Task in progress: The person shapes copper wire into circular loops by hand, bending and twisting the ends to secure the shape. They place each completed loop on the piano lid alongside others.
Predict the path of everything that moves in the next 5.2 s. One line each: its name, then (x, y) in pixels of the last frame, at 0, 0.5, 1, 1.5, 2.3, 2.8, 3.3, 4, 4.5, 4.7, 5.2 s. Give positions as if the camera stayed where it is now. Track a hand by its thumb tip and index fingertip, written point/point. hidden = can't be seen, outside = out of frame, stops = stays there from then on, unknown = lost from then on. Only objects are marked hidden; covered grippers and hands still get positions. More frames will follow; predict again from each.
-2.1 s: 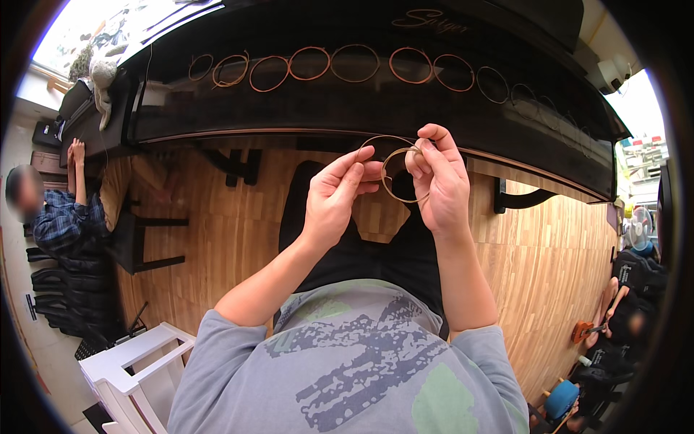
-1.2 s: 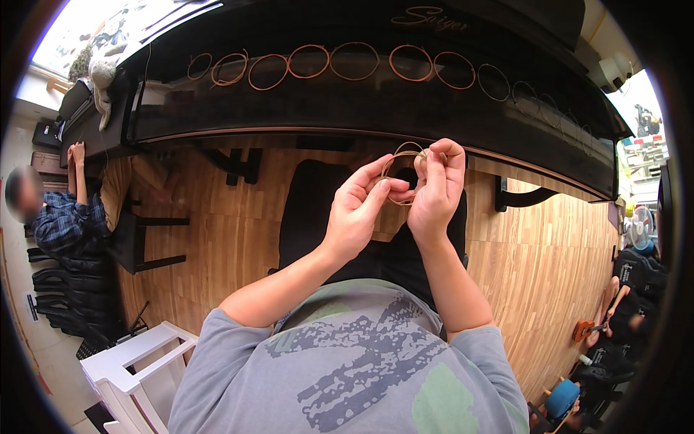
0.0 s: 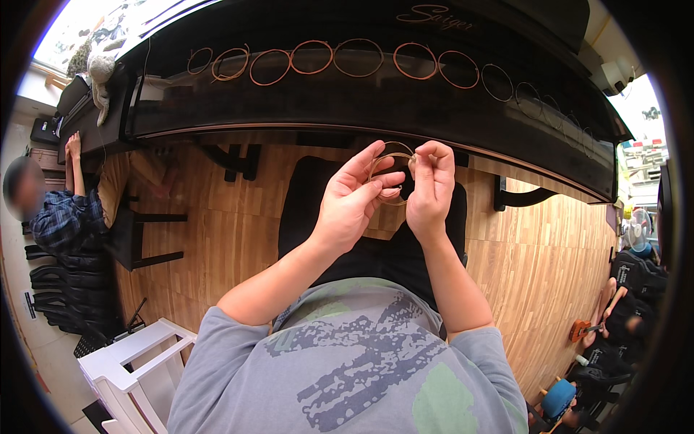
coiled brass-colored wire: (394, 175) (399, 177) (399, 175) (403, 179) (398, 185) (394, 184) (407, 181) (410, 167) (419, 171) (408, 177) (384, 195)
left hand: (382, 182)/(382, 144) (382, 189)/(391, 150) (363, 170)/(369, 140) (345, 152)/(332, 128) (345, 139)/(342, 136) (362, 159)/(364, 148) (379, 192)/(392, 170) (396, 186)/(386, 161) (352, 184)/(357, 170) (329, 170)/(335, 158) (372, 177)/(381, 156)
right hand: (421, 157)/(417, 153) (422, 154)/(422, 149) (426, 152)/(424, 146) (431, 147)/(432, 143) (424, 154)/(427, 147) (423, 156)/(424, 150) (439, 160)/(443, 158) (438, 155)/(439, 153) (449, 142)/(450, 141) (436, 146)/(434, 144) (407, 169)/(402, 160)

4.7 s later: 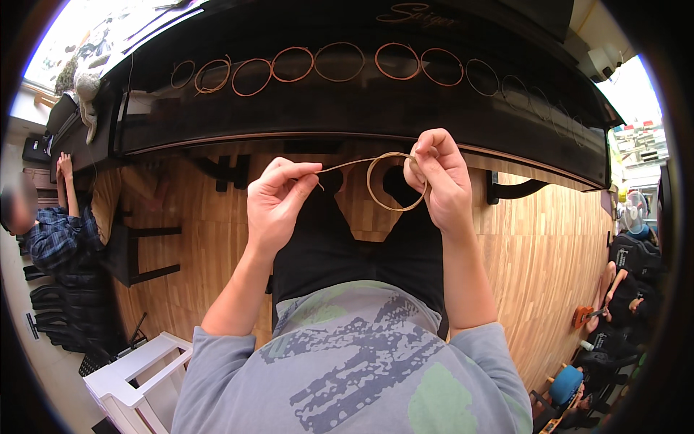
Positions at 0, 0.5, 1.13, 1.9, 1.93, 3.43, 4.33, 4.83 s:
coiled brass-colored wire: (396, 181) (372, 201) (397, 144) (405, 117) (405, 119) (391, 128) (397, 125) (404, 126)
left hand: (316, 179)/(321, 166) (359, 184)/(367, 162) (390, 132)/(398, 125) (362, 132)/(360, 114) (362, 135)/(359, 117) (396, 154)/(375, 110) (364, 140)/(370, 129) (375, 154)/(381, 155)
right hand: (423, 148)/(421, 146) (394, 174)/(388, 165) (414, 132)/(418, 124) (431, 107)/(425, 107) (431, 110)/(425, 109) (421, 121)/(418, 121) (430, 119)/(424, 120) (421, 114)/(416, 119)

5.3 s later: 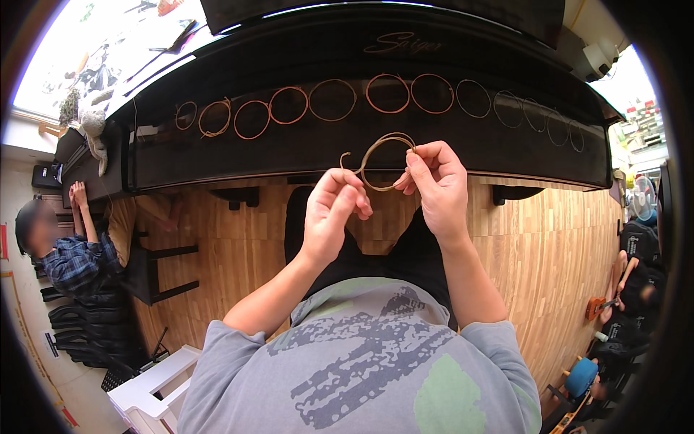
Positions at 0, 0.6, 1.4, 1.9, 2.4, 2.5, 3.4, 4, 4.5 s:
coiled brass-colored wire: (387, 163) (391, 168) (370, 218) (373, 240) (371, 222) (368, 222) (350, 205) (376, 221) (371, 217)
left hand: (351, 186)/(355, 187) (348, 177)/(349, 171) (356, 195)/(356, 203) (360, 226)/(355, 240) (343, 207)/(352, 238) (339, 203)/(348, 236) (322, 200)/(339, 224) (349, 198)/(367, 219) (347, 192)/(355, 215)
right hand: (412, 154)/(411, 156) (424, 158)/(418, 160) (383, 225)/(385, 223) (383, 239)/(362, 217) (384, 220)/(377, 229) (379, 221)/(375, 226) (358, 246)/(357, 248) (381, 226)/(383, 215) (383, 229)/(378, 222)

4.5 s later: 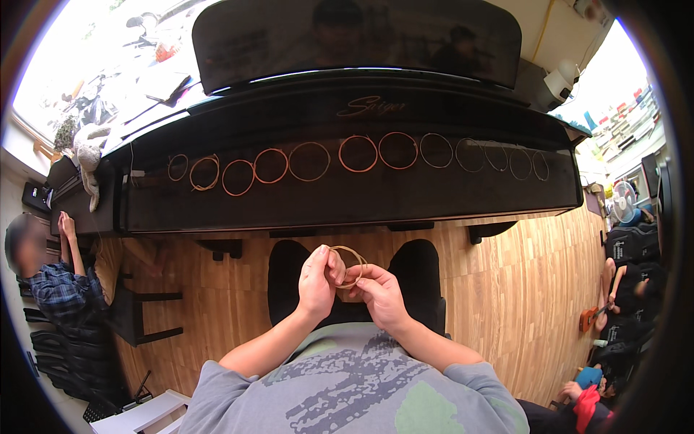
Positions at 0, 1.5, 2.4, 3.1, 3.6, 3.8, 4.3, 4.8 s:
coiled brass-colored wire: (345, 267) (356, 253) (344, 254) (343, 255) (341, 267) (343, 269) stops
left hand: (322, 245)/(330, 265) (355, 270)/(360, 271) (350, 266)/(356, 266) (356, 271)/(360, 269) (341, 255)/(337, 234) (336, 250)/(344, 253) (339, 256)/(345, 258) (335, 251)/(344, 258)
right hand: (357, 277)/(352, 271) (373, 263)/(364, 251) (366, 263)/(369, 248) (365, 261)/(362, 251) (361, 264)/(359, 258) (362, 261)/(365, 253) (361, 268)/(353, 265) (364, 267)/(350, 260)

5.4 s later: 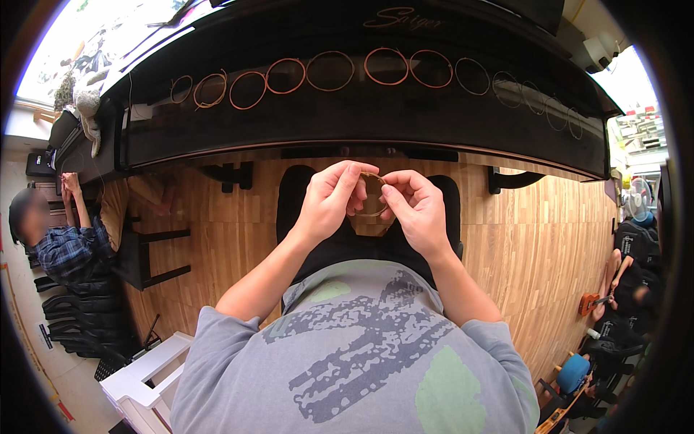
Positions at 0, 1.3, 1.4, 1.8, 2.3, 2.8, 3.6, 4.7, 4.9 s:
coiled brass-colored wire: (370, 194) (372, 197) (372, 197) (370, 203) (371, 216) (366, 193) (372, 195) (380, 183) (370, 176)
left hand: (355, 165)/(375, 172) (362, 175)/(372, 157) (360, 175)/(365, 153) (363, 185)/(362, 173) (375, 207)/(368, 189) (366, 181)/(362, 179) (367, 170)/(373, 187) (354, 166)/(369, 174) (364, 171)/(372, 155)
right hand: (386, 188)/(382, 183) (386, 187)/(379, 176) (386, 188)/(379, 175) (394, 185)/(383, 180) (391, 192)/(385, 195) (393, 184)/(392, 183) (393, 182)/(388, 170) (397, 172)/(407, 177) (388, 175)/(398, 182)

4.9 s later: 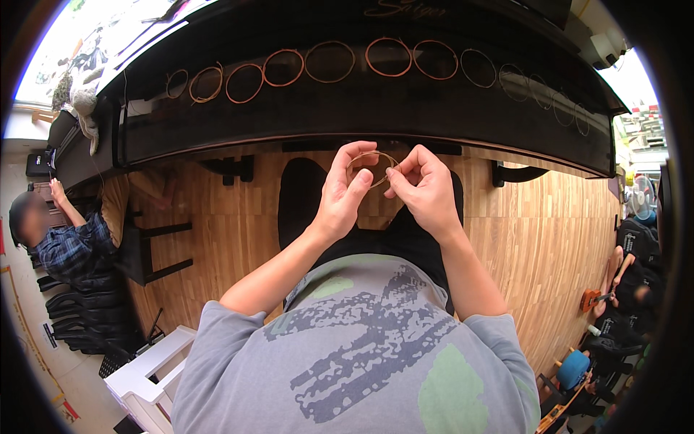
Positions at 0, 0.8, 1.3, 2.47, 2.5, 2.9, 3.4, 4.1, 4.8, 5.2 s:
coiled brass-colored wire: (372, 171) (372, 185) (346, 170) (370, 185) (369, 184) (371, 168) (369, 166) (377, 168) (374, 178) (372, 180)
left hand: (365, 166)/(374, 149) (382, 194)/(383, 167) (367, 170)/(358, 153) (351, 149)/(383, 160) (350, 148)/(384, 159) (363, 170)/(371, 155) (356, 164)/(366, 148) (340, 146)/(368, 138) (333, 136)/(391, 146) (334, 134)/(398, 145)
right hand: (390, 170)/(401, 177) (386, 180)/(387, 172) (395, 175)/(401, 174) (386, 175)/(389, 175) (387, 174)/(389, 177) (395, 165)/(402, 175) (396, 168)/(393, 174) (383, 193)/(385, 188) (381, 207)/(384, 146) (379, 210)/(382, 148)

